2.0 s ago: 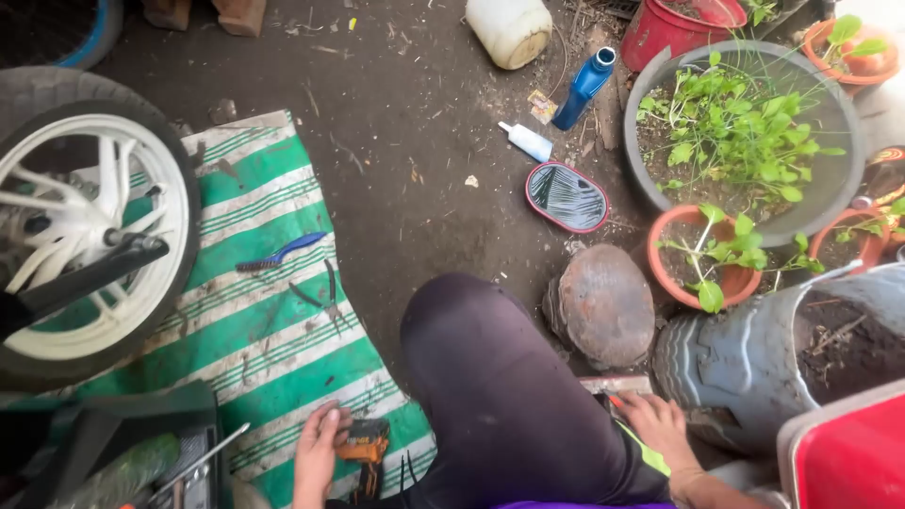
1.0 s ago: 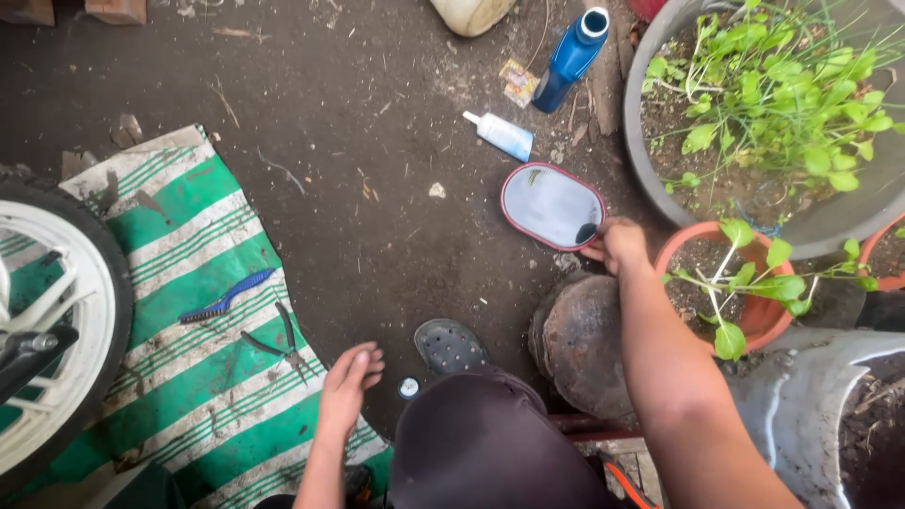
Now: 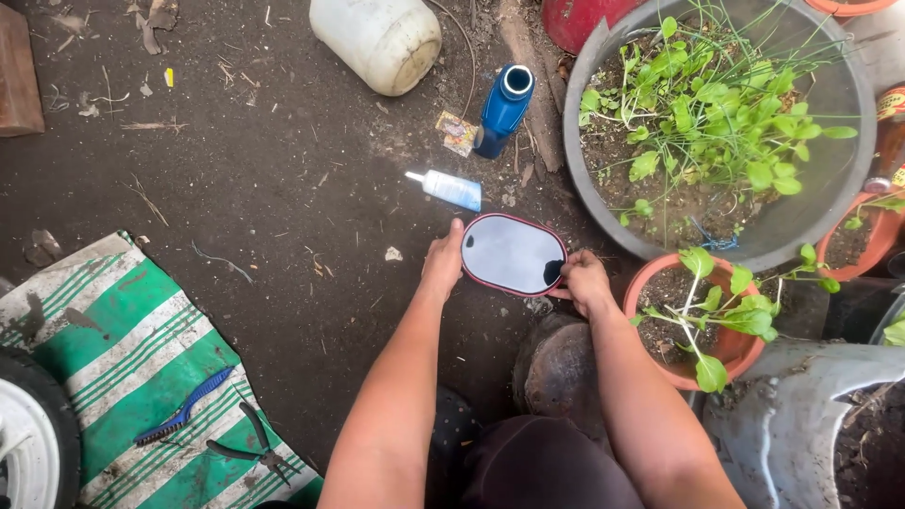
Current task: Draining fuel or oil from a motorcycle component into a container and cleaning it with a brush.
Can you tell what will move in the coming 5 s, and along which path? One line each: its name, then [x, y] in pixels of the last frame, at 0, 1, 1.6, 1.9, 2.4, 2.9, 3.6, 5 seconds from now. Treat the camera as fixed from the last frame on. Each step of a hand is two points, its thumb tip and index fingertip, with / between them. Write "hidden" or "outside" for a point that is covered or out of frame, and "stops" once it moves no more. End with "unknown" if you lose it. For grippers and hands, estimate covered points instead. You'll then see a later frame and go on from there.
red oval container: [513, 254] [514, 236] [569, 224] [589, 209] [620, 144] [618, 81] [612, 86] [625, 54]
left hand: [456, 221]/[458, 236] [448, 182]/[455, 201] [494, 152]/[495, 173] [457, 194]/[472, 201] [373, 351]/[404, 350] [339, 400]/[376, 389] [340, 405]/[378, 390] [345, 404]/[384, 387]
right hand: [563, 270]/[564, 263] [561, 251]/[568, 242] [620, 239]/[628, 230] [642, 228]/[650, 220] [676, 175]/[685, 168] [675, 126]/[692, 115] [685, 118]/[698, 108] [714, 82]/[725, 72]

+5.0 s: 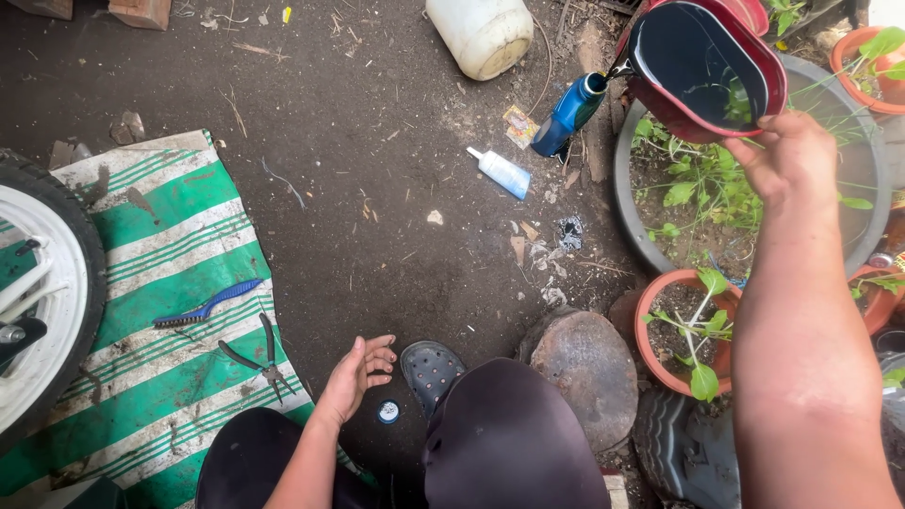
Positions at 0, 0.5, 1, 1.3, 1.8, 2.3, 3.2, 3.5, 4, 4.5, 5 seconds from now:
red oval container: [703, 71] [707, 67] [711, 58] [712, 59] [715, 54] [721, 48] [723, 42] [727, 40] stops
right hand: [762, 127]/[773, 120] [771, 125]/[779, 115] [777, 113]/[784, 104] [776, 108]/[785, 98] [778, 105]/[794, 96] [785, 100]/[803, 89] [788, 93]/[814, 78] [793, 86]/[809, 68] [802, 80]/[832, 63] [808, 80]/[834, 68] [805, 80]/[818, 74]

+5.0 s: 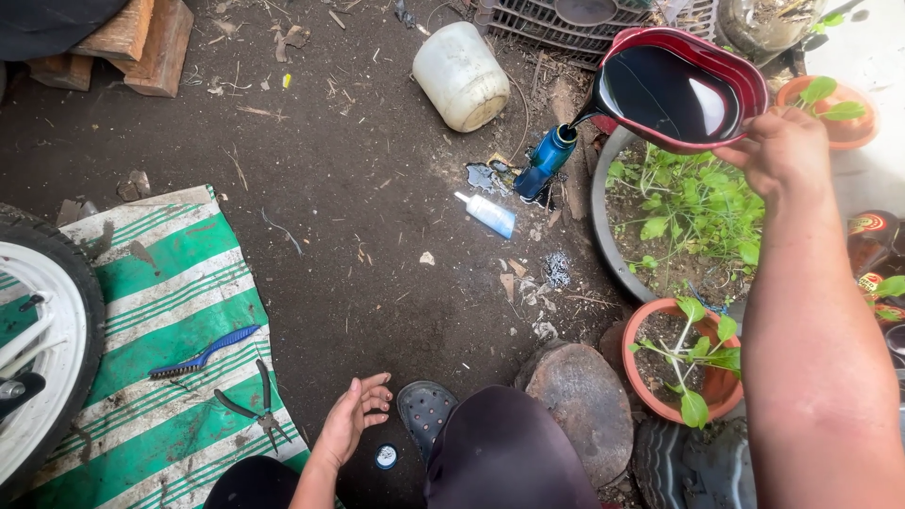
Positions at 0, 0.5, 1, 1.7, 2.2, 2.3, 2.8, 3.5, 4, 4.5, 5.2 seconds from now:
red oval container: [682, 91] [684, 88] [683, 87] [678, 88] [669, 91] [670, 90] [667, 90] [660, 89] [657, 90] [649, 90] [642, 93]
left hand: [357, 379]/[389, 376] [357, 378]/[390, 375] [357, 378]/[390, 375] [356, 378]/[389, 375] [374, 365]/[392, 354] [394, 350]/[399, 334] [471, 294]/[468, 274] [483, 303]/[480, 282] [479, 303]/[478, 282] stops
right hand: [749, 125]/[759, 120] [750, 124]/[760, 111] [750, 119]/[766, 108] [744, 119]/[755, 111] [738, 125]/[749, 119] [737, 125]/[751, 118] [732, 120]/[747, 113] [722, 115]/[744, 106] [715, 112]/[740, 103] [708, 114]/[727, 104] [695, 111]/[710, 108]

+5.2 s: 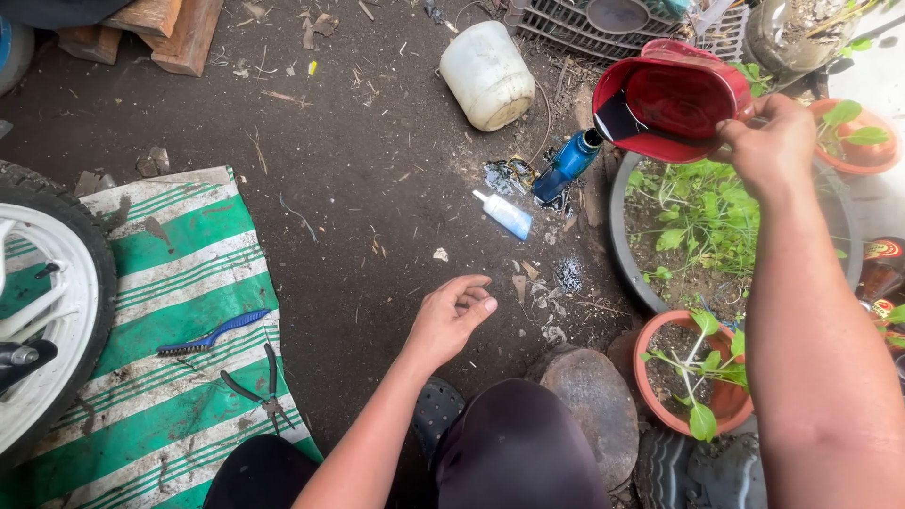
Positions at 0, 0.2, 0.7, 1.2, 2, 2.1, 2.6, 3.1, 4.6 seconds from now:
red oval container: [670, 103] [664, 103] [657, 103] [640, 115] [635, 107] [638, 108] [637, 114] stops
right hand: [722, 125]/[739, 123] [716, 129]/[728, 123] [702, 132]/[714, 127] [679, 152]/[685, 149] [671, 147]/[678, 143] [673, 148]/[676, 146] [665, 162]/[669, 160] stops

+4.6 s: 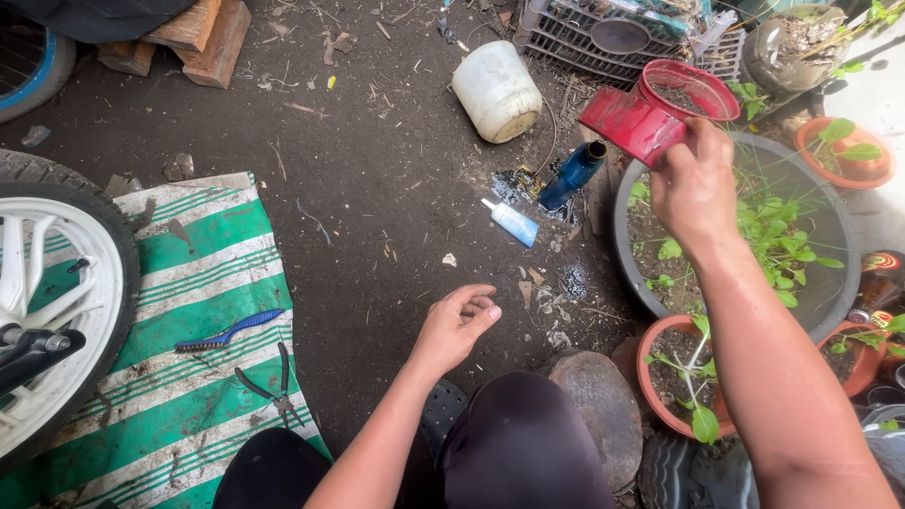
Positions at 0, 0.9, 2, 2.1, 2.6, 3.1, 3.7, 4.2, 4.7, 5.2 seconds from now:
red oval container: [635, 127] [647, 140] [529, 279] [517, 282] [499, 290] stops
clear plastic bottle: hidden hidden hidden hidden hidden outside outside outside [479, 347] [530, 308]
small white bottle cap: hidden hidden hidden hidden hidden outside outside outside [464, 352] [432, 372]
left hand: [496, 310]/[495, 292] [495, 312]/[488, 292] [463, 325]/[455, 306] [444, 331]/[434, 311] [348, 390]/[331, 366] outside outside outside [466, 366]/[472, 338] [517, 322]/[522, 292]
right hand: [660, 172]/[669, 168] [668, 185]/[681, 182] [567, 300]/[574, 295] [556, 299]/[563, 294] [524, 275]/[538, 267] [415, 379]/[403, 345] [353, 465]/[321, 392] [427, 409]/[418, 322] [464, 378]/[467, 295] [512, 334]/[538, 262]

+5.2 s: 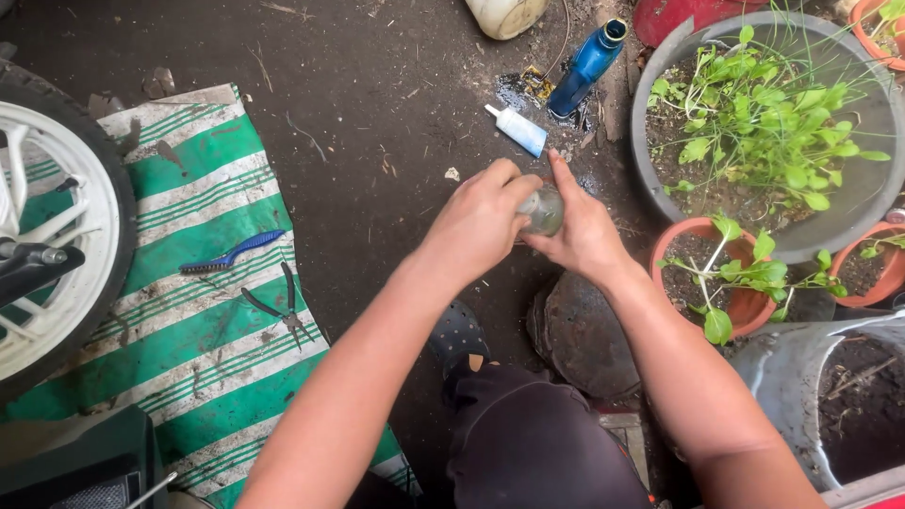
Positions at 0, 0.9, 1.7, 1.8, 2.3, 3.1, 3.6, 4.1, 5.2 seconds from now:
clear plastic bottle: [540, 211] [614, 207] [616, 203] [619, 206] [623, 206] [546, 209] [476, 264] [607, 216] [481, 247]
small white bottle cap: [437, 281] [387, 319] [401, 332] [394, 333] [424, 302] [419, 280] [415, 264] [417, 279] [452, 240]
left hand: [526, 222]/[530, 188] [389, 295]/[391, 304] [401, 308]/[407, 311] [396, 311]/[402, 314] [428, 279]/[434, 282] [428, 255]/[438, 237] [430, 268]/[419, 245] [431, 285]/[423, 264] [462, 242]/[453, 225]
right hand: [521, 240]/[549, 158] [590, 227]/[601, 160] [600, 205]/[584, 160] [595, 203]/[582, 166] [603, 207]/[586, 169] [521, 237]/[553, 165] [464, 300]/[453, 230] [580, 229]/[575, 176] [474, 272]/[482, 207]

